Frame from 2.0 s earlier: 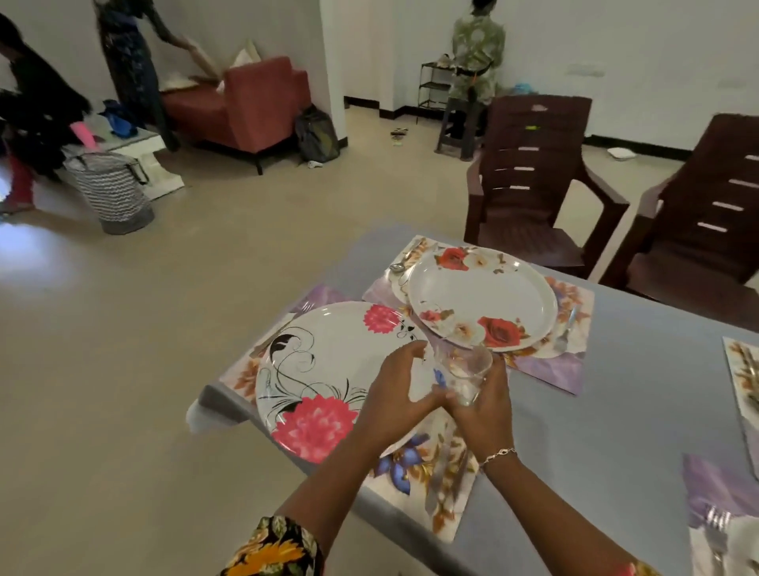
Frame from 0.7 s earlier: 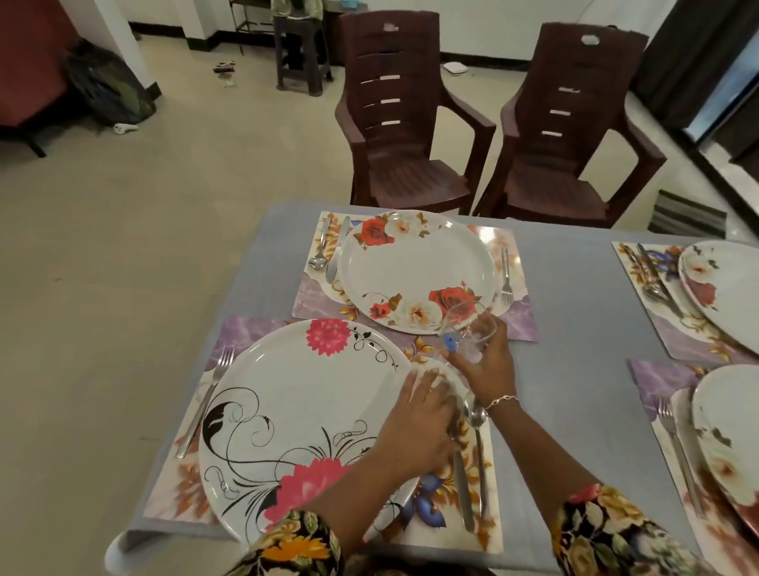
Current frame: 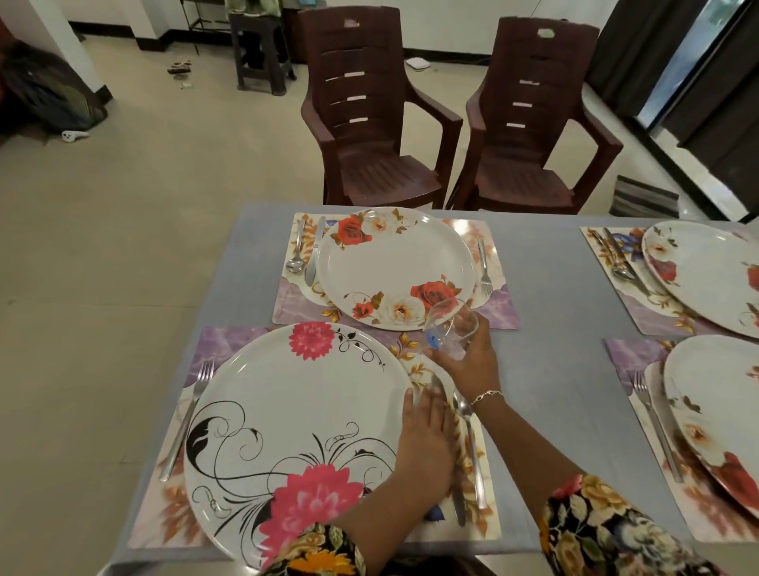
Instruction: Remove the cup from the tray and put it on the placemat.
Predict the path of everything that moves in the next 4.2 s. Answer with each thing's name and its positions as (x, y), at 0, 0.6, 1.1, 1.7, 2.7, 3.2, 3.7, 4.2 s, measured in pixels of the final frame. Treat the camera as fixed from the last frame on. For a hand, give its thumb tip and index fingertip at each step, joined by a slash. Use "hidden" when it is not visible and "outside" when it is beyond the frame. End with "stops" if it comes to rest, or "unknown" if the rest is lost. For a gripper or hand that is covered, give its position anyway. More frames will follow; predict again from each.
clear glass cup with blue sticker: (451, 330) (443, 332) (423, 335) stops
left hand: (466, 456)/(452, 387) (452, 470)/(434, 424) (540, 459)/(535, 445) outside outside outside outside outside
right hand: (421, 345)/(458, 312) (420, 361)/(458, 319) (564, 435)/(575, 403) outside outside outside outside outside

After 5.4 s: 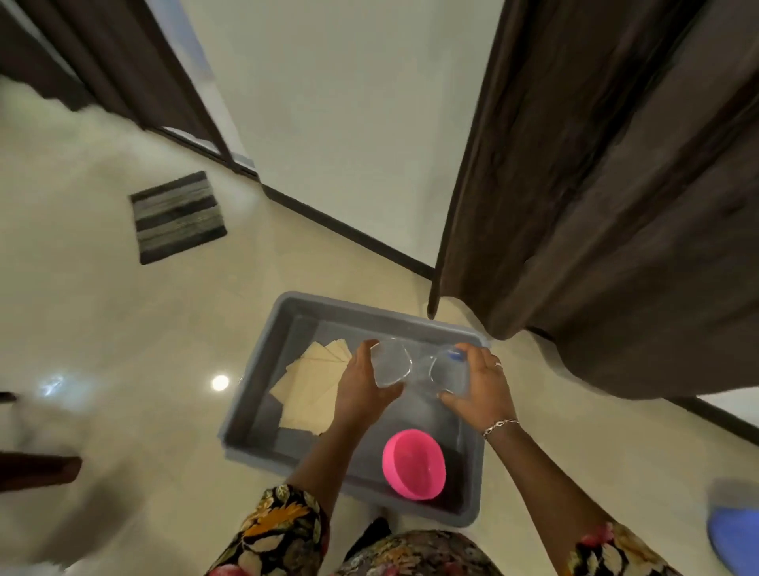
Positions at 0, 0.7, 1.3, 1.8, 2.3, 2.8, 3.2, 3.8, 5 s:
clear glass cup: (389, 362) outside outside outside outside hidden hidden hidden hidden
clear glass cup with blue sticker: (451, 371) (150, 509) outside outside outside hidden hidden hidden hidden
left hand: (407, 381)/(380, 342) outside outside unknown
right hand: (434, 391)/(453, 347) outside/(108, 483) outside outside outside unknown

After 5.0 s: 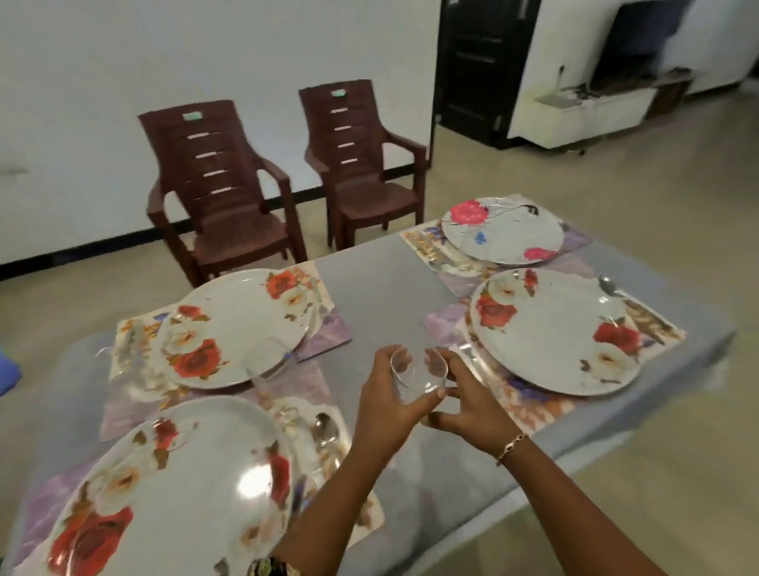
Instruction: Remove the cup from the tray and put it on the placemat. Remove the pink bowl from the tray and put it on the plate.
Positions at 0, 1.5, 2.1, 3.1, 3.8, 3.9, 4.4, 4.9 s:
clear glass cup: (419, 378) (602, 238) (587, 239) hidden hidden hidden hidden hidden
left hand: (450, 392)/(413, 352) (582, 290)/(557, 276) (577, 288)/(553, 275) (496, 450)/(457, 456) outside outside outside outside
right hand: (415, 416)/(421, 352) (588, 246)/(612, 226) (576, 248)/(592, 233) (496, 416)/(488, 390) outside outside outside outside

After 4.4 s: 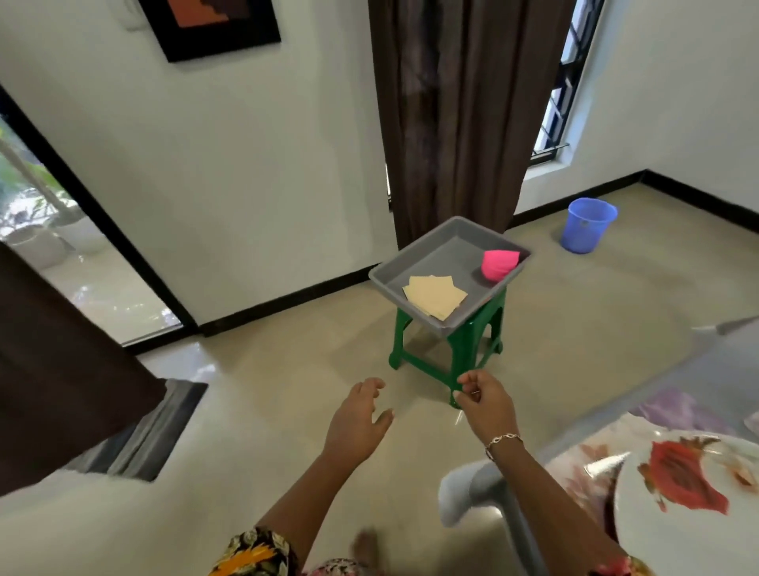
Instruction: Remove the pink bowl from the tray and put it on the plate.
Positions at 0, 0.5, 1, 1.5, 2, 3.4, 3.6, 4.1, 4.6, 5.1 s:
pink plastic bowl: (499, 264) (499, 264) (499, 264) (499, 264) (502, 264) (559, 301) (596, 354) outside outside outside
left hand: (393, 405)/(383, 379) (380, 290)/(379, 279) (434, 239)/(430, 239) (474, 231)/(465, 236) (494, 259)/(491, 261) (545, 263)/(556, 299) (581, 303)/(584, 346) outside outside outside
right hand: (455, 395)/(458, 385) (432, 299)/(433, 294) (482, 249)/(484, 244) (503, 239)/(500, 249) (496, 255)/(499, 266) (565, 278)/(572, 298) (620, 355)/(599, 365) outside outside outside

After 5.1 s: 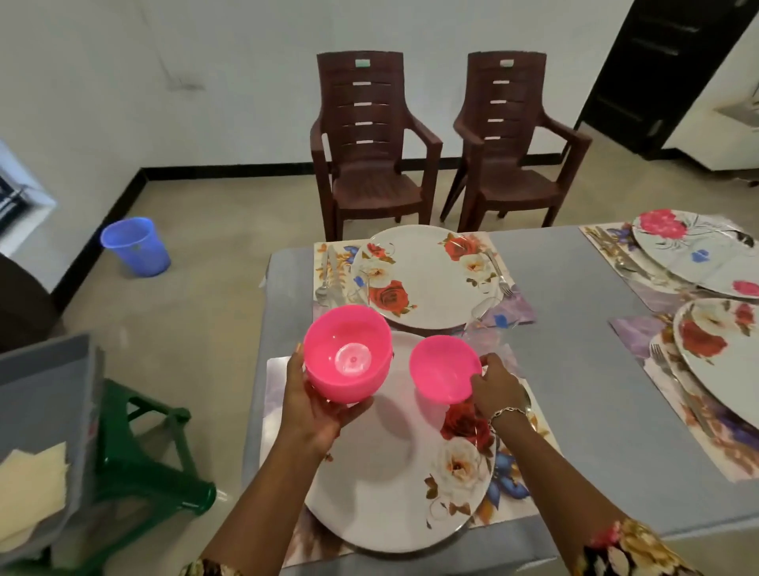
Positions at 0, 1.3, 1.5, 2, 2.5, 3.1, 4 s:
pink plastic bowl: (347, 353) (633, 413) (758, 429) outside outside outside hidden
left hand: (309, 344)/(341, 350) (587, 379)/(602, 408) (702, 387)/(730, 423) outside outside outside outside
right hand: (479, 376)/(480, 365) (680, 407)/(686, 406) outside outside outside outside outside

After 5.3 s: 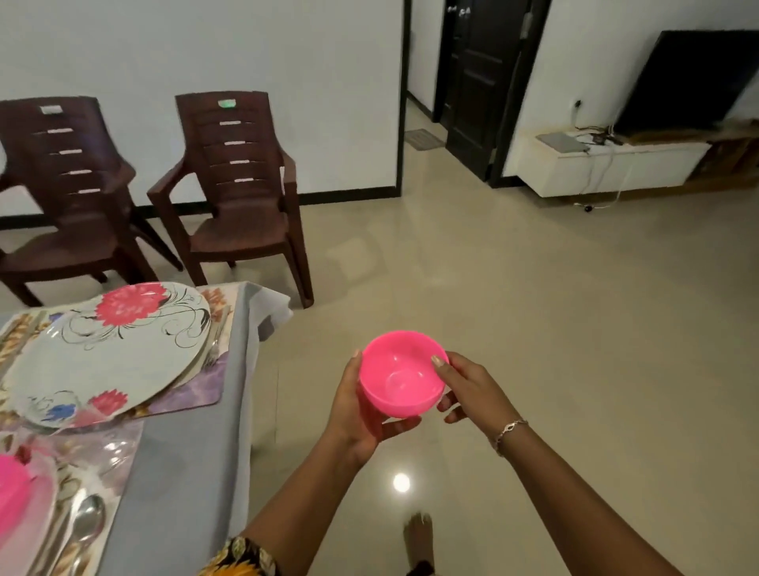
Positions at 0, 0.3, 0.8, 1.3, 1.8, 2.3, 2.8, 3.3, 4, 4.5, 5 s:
pink plastic bowl: (404, 373) (382, 280) (321, 219) (260, 192) (147, 199) (82, 233) (51, 261) (26, 352) (39, 379) (44, 378) (49, 378)
pink plastic bowl: hidden hidden hidden hidden hidden hidden (100, 277) (117, 325) (107, 330) (22, 317) outside
left hand: (365, 350)/(397, 365) (349, 264)/(372, 272) (293, 212)/(312, 217) (238, 194)/(248, 201) (126, 204)/(135, 209) (81, 242)/(80, 241) (99, 272)/(95, 291) (138, 309)/(126, 340) (133, 315)/(117, 341) (31, 305)/(33, 338) outside
right hand: (431, 358)/(423, 356) (403, 266)/(395, 266) (337, 214)/(327, 208) (271, 186)/(257, 185) (153, 196)/(135, 198) (70, 229)/(54, 235) (25, 258)/(14, 259) outside (11, 368)/(1, 383) outside outside

